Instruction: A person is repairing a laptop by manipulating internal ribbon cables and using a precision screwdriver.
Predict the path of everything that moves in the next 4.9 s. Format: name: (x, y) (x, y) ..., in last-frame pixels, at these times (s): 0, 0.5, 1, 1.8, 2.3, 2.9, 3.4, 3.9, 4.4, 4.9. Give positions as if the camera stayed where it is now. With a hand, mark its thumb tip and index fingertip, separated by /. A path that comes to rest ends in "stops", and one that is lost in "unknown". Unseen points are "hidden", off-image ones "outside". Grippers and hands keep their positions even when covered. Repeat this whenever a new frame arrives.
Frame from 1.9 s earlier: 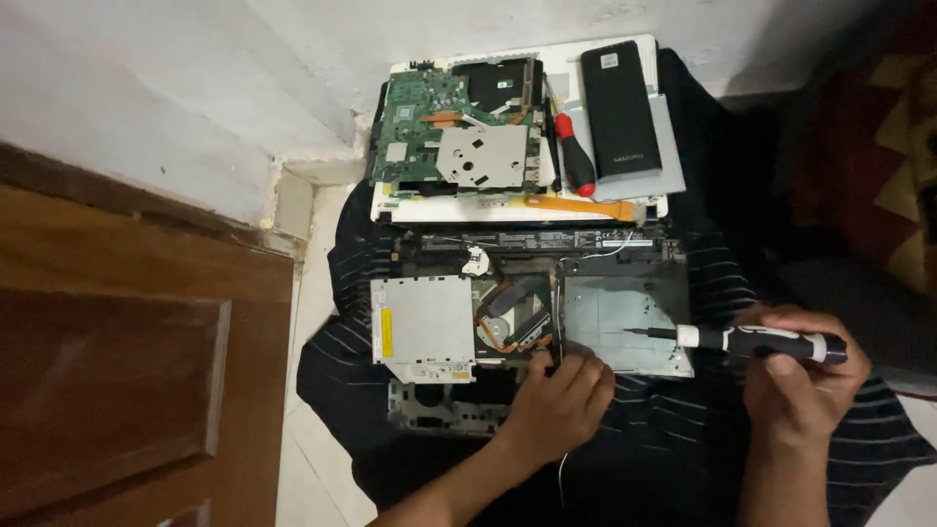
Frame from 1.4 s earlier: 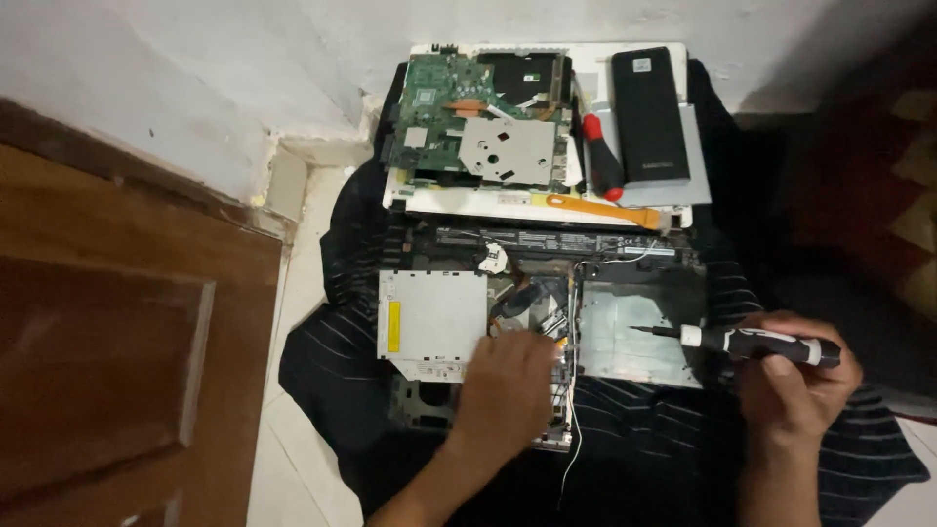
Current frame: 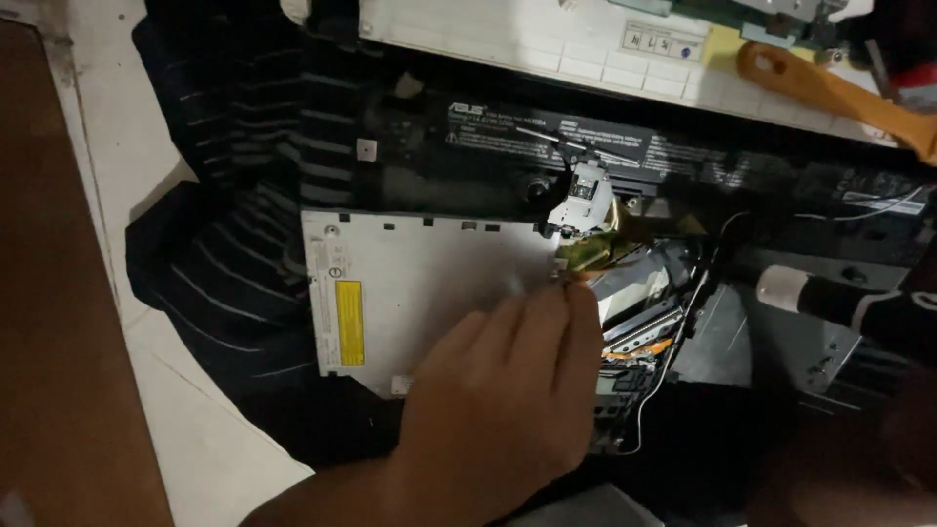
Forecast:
black and white precision screwdriver: hidden hidden (815, 295) hidden hidden (828, 305) (861, 295) (936, 324) outside (927, 332)
orange ribbon cable: (603, 263) (595, 265) (592, 264) (580, 259) (580, 252) (610, 255) (611, 250) (605, 242) stops
left hand: (579, 317)/(581, 293) (575, 308)/(575, 297) (580, 306)/(587, 296) (577, 294)/(583, 296) (584, 283)/(584, 286) (611, 287)/(590, 296) (582, 283)/(602, 290) (580, 297)/(596, 292) (593, 293)/(596, 289) (590, 300)/(597, 291)

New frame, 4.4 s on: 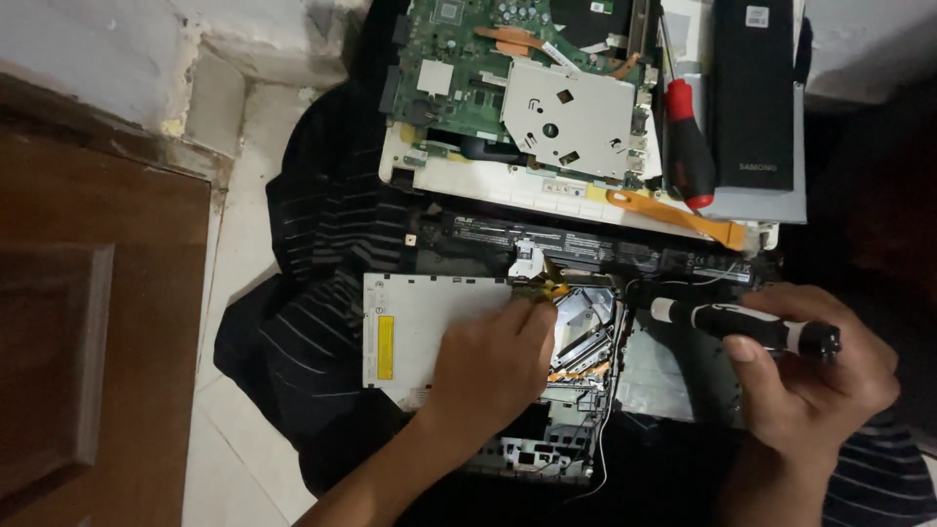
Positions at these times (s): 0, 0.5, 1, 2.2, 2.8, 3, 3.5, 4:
black and white precision screwdriver: (728, 321) (723, 319) (721, 319) (672, 312) stops
right hand: (734, 333)/(758, 302) (727, 330)/(755, 300) (728, 330)/(754, 301) (672, 324)/(694, 298) (674, 322)/(696, 301) (677, 320)/(694, 300) (681, 316)/(696, 298) (682, 315)/(698, 297)

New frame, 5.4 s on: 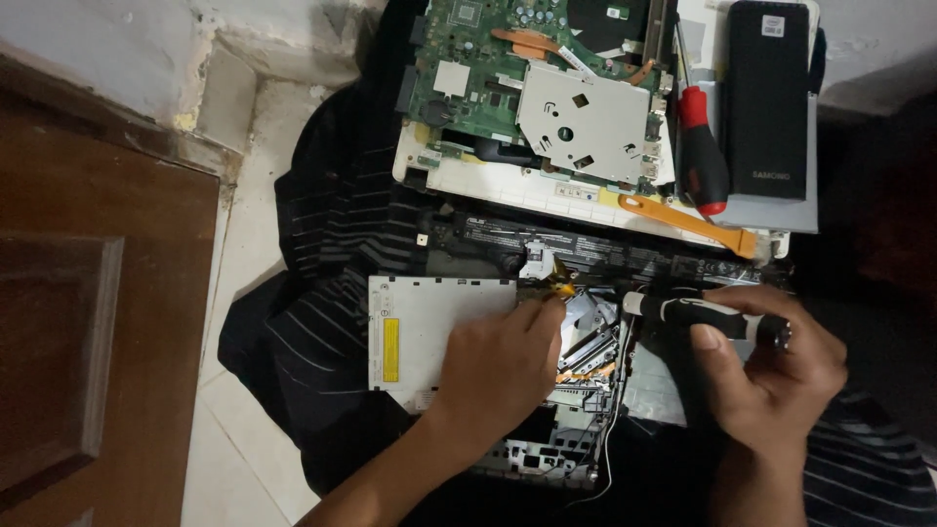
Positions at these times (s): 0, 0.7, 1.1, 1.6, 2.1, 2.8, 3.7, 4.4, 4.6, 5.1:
black and white precision screwdriver: (693, 315) (708, 304) (767, 330) (903, 447) outside outside outside outside outside outside
orange ribbon cable: (562, 291) (561, 296) (555, 307) (558, 321) stops
left hand: (546, 323)/(555, 313) (546, 322)/(543, 323) (540, 344)/(553, 354) (660, 456)/(668, 490) outside/(804, 510) outside outside (589, 449)/(581, 470) (575, 455)/(565, 469) outside
right hand: (703, 321)/(720, 302) (735, 308)/(742, 291) (813, 333)/(783, 318) outside outside outside outside outside outside outside

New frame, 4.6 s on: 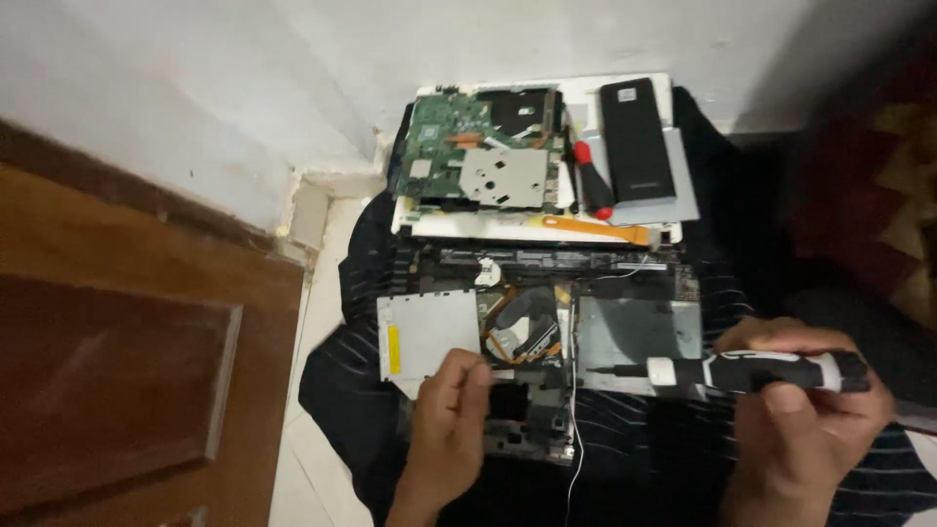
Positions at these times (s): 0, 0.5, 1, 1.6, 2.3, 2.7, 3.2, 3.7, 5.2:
black and white precision screwdriver: (738, 372) (755, 383) (803, 410) (809, 424) (833, 457) (823, 478) (809, 461) (814, 449) (572, 302)
left hand: (481, 367)/(489, 391) (608, 431)/(609, 392) (653, 458)/(655, 418) (650, 450)/(640, 431) (654, 480)/(647, 465) (647, 475)/(662, 452) (650, 471)/(645, 455) (601, 459)/(585, 426) (486, 340)/(497, 329)
right hand: (774, 385)/(771, 342) (823, 389)/(778, 342) (876, 413)/(820, 370) (885, 441)/(842, 385) (913, 487)/(874, 415) (900, 505)/(874, 439) (880, 494)/(853, 427) (881, 478)/(862, 420) (572, 311)/(594, 287)

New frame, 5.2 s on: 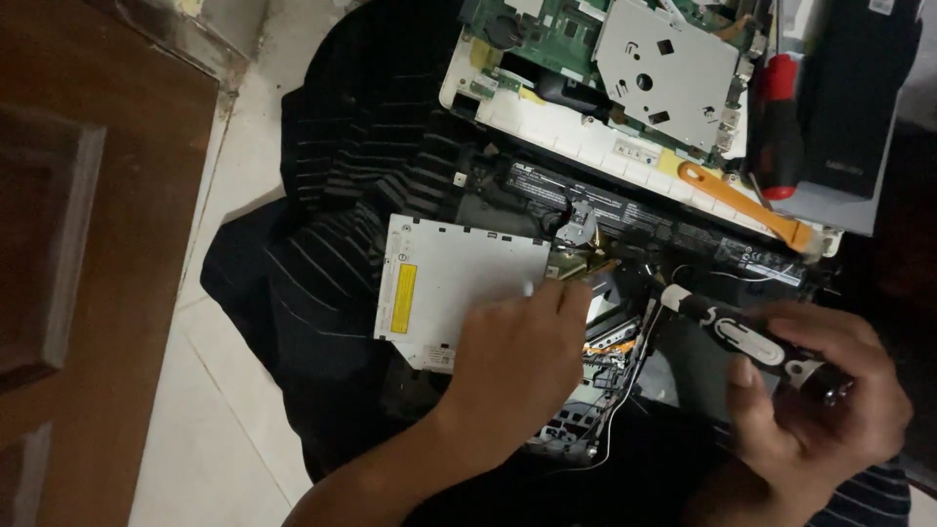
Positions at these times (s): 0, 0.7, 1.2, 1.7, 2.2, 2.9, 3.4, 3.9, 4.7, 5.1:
black and white precision screwdriver: (739, 335) (734, 331) (728, 332) (723, 330) (721, 328) (717, 326) (722, 327) (857, 350) (912, 398) (921, 401)
left hand: (552, 319)/(571, 308) (563, 303)/(578, 302) (561, 304)/(579, 308) (559, 313)/(579, 310) (566, 311)/(579, 305) (576, 312)/(580, 299) (577, 319)/(579, 303) (568, 317)/(576, 304) (566, 295)/(563, 316) (582, 290)/(572, 310)
right hand: (743, 353)/(785, 328) (735, 349)/(773, 327) (729, 348)/(762, 323) (722, 346)/(756, 324) (716, 345)/(751, 323) (716, 341)/(747, 321) (721, 340)/(756, 322) (861, 374)/(909, 358) (922, 418)/outside (920, 420)/outside

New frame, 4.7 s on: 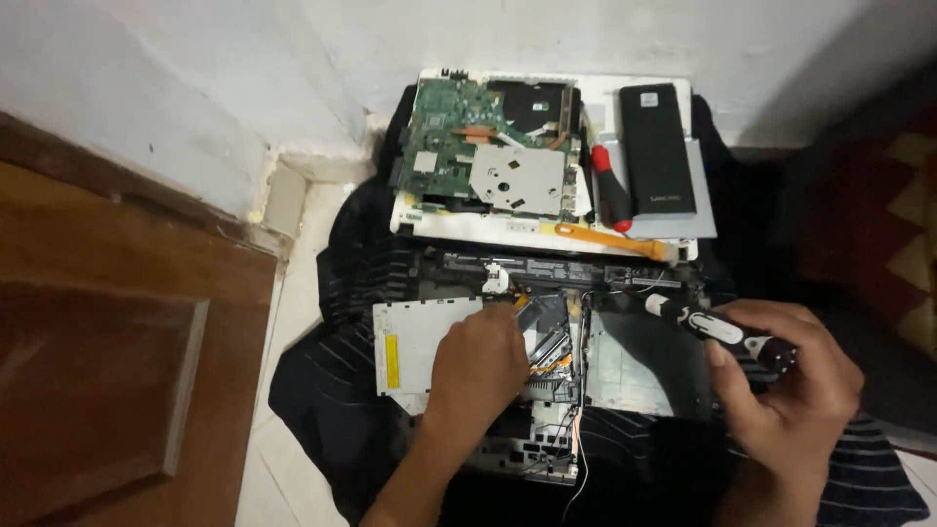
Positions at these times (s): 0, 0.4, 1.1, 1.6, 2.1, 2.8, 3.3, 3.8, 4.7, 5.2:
black and white precision screwdriver: (707, 326) (713, 327) (711, 328) (706, 329) (692, 327) (636, 304) (637, 301) (652, 297) (678, 303) (641, 301)
orange ribbon cable: (520, 303) (520, 302) (520, 302) (519, 303) (518, 305) (514, 310) (515, 309) (517, 309) (538, 307) (550, 305)
left hand: (505, 331)/(507, 348) (512, 324)/(512, 341) (511, 329)/(513, 342) (513, 327)/(518, 339) (511, 331)/(511, 342) (508, 345)/(512, 352) (514, 350)/(520, 358) (544, 344)/(549, 350) (517, 343)/(542, 323) (533, 328)/(539, 327)
right hand: (716, 338)/(737, 318) (716, 340)/(740, 323) (713, 339)/(736, 325) (707, 341)/(733, 325) (697, 339)/(716, 325) (648, 309)/(659, 286) (648, 303)/(658, 281) (672, 299)/(687, 279) (698, 303)/(712, 282) (654, 308)/(667, 282)

